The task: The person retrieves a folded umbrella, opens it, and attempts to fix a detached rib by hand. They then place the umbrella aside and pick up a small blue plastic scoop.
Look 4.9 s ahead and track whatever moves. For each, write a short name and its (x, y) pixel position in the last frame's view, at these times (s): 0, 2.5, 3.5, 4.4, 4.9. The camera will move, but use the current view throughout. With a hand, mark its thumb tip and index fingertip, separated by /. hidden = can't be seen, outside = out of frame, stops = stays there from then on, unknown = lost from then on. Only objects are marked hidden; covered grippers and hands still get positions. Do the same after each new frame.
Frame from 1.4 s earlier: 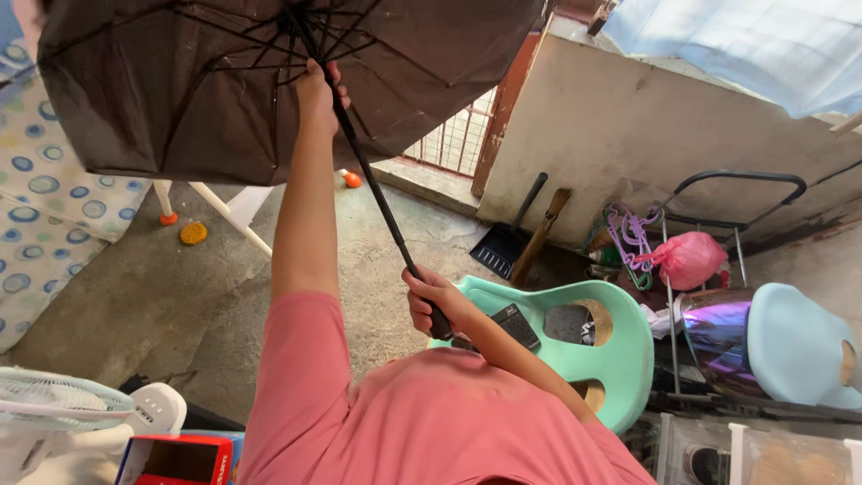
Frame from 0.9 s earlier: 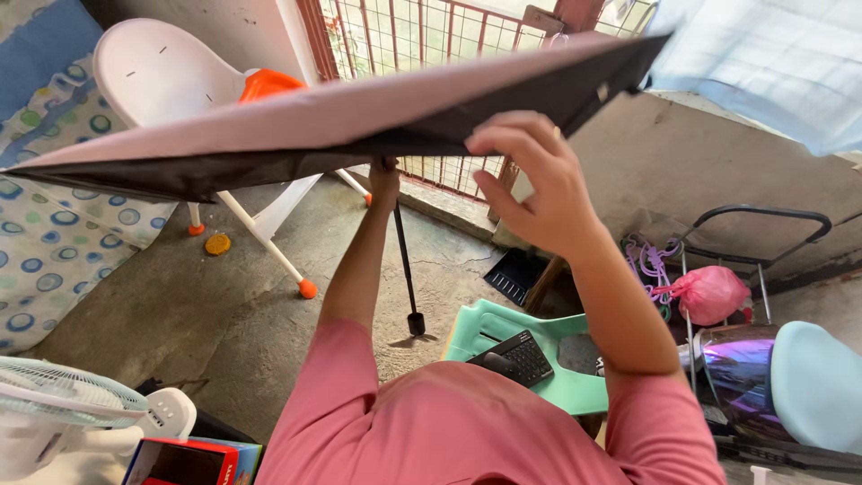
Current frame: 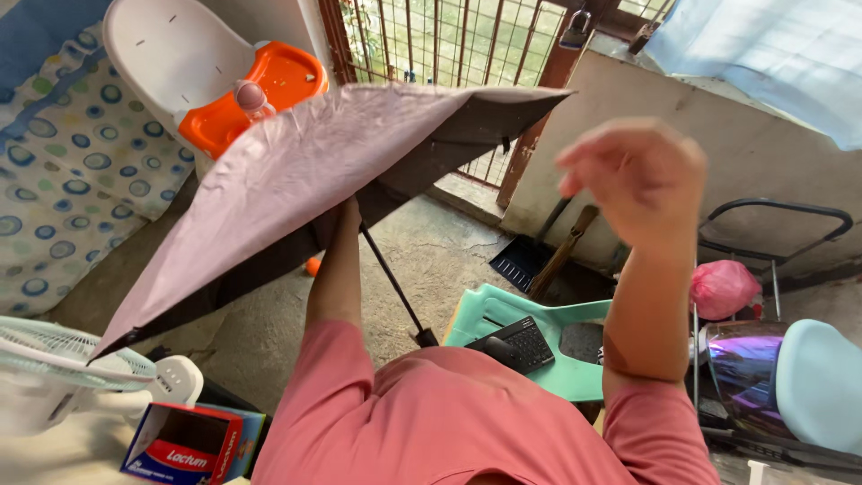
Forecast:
black and pink umbrella: (330, 175) (319, 97) (479, 135) (481, 148) (484, 159)
left hand: (338, 156)/(339, 161) (349, 119)/(333, 95) (477, 70)/(455, 49) (500, 36)/(509, 38) (477, 60)/(494, 66)

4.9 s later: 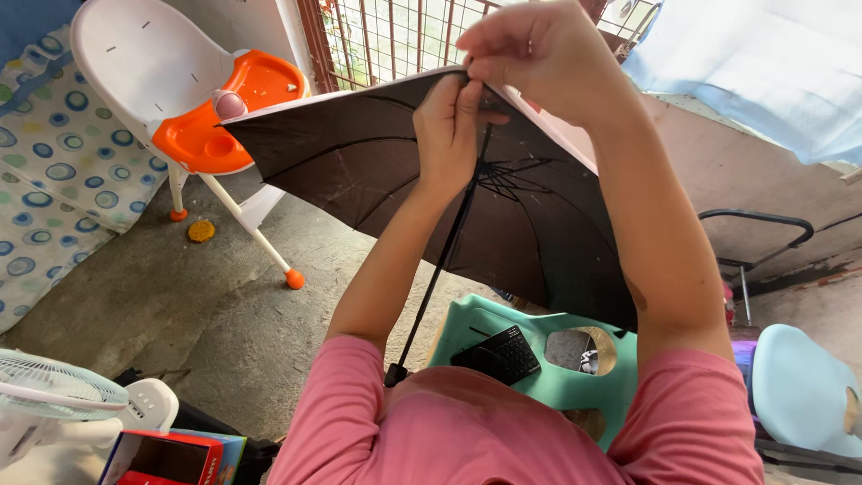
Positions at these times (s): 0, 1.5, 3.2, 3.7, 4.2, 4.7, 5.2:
black and pink umbrella: (482, 178) (452, 218) (446, 218) (444, 171) (444, 136) (533, 82) (766, 159)
left hand: (475, 82)/(491, 86) (523, 41)/(513, 44) (499, 51)/(506, 33) unknown
right hand: (478, 64)/(469, 44) outside/(559, 21) (527, 20)/(525, 29) (446, 243)/(458, 210) (374, 369)/(369, 358) (561, 288)/(561, 288) (670, 299)/(665, 303)

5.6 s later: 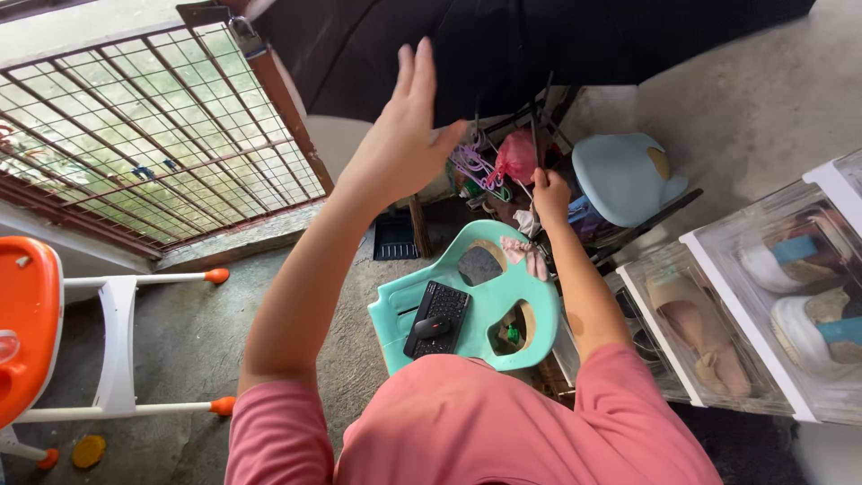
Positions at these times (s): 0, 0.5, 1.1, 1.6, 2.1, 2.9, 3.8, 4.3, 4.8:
black and pink umbrella: (519, 38) (571, 52) (555, 75) (545, 76) (500, 76) (533, 44) (511, 62) (563, 46) (617, 53)
light blue plastic scoop: (622, 178) (622, 178) (622, 178) (622, 178) (622, 178) (645, 161) (398, 266) (397, 278) (396, 293)
left hand: (463, 123)/(418, 33) (395, 213)/(374, 166) (396, 277)/(387, 248) (443, 277)/(440, 257) (550, 206)/(554, 197) (609, 166)/(608, 156) (396, 259)/(392, 259) (392, 283)/(388, 284) (388, 295)/(383, 296)
right hand: (537, 169)/(535, 177) (566, 163)/(563, 173) (547, 180)/(545, 191) (551, 182)/(547, 194) (536, 197)/(543, 202) (557, 181)/(567, 175) (544, 186)/(554, 183) (521, 187)/(524, 190) (520, 172)/(525, 170)

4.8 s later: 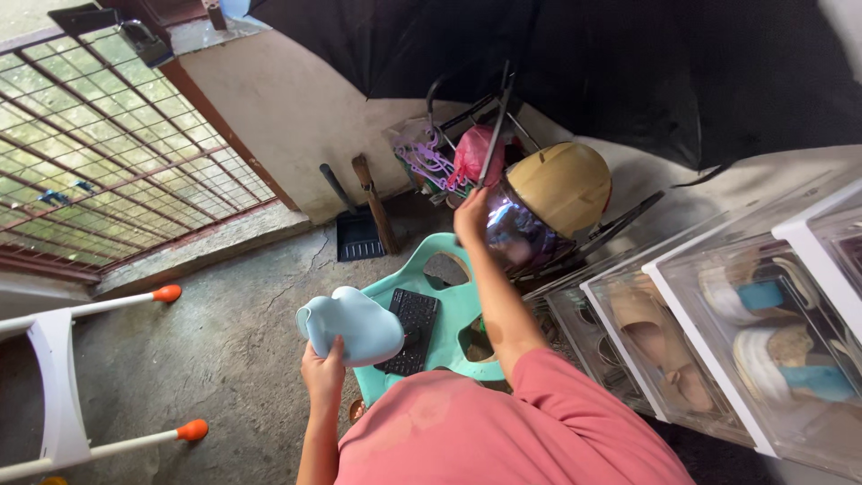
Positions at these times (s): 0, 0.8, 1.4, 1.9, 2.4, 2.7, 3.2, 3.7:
black and pink umbrella: (566, 61) (588, 87) (657, 156) stops
light blue plastic scoop: (350, 327) (347, 343) (370, 315) (436, 319) (499, 296) (501, 296) (497, 299) (497, 303)
left hand: (338, 338)/(333, 338) (336, 352)/(329, 348) (363, 329)/(359, 323) (422, 338)/(441, 339) (388, 352)/(403, 340) (383, 355)/(394, 341) (363, 357)/(372, 341) (325, 409)/(327, 394)
right hand: (472, 188)/(478, 185) (471, 194)/(485, 190) (401, 380)/(390, 329) (449, 331)/(462, 306) (512, 294)/(507, 264) (508, 294)/(520, 272) (491, 280)/(502, 249) (434, 196)/(437, 194)

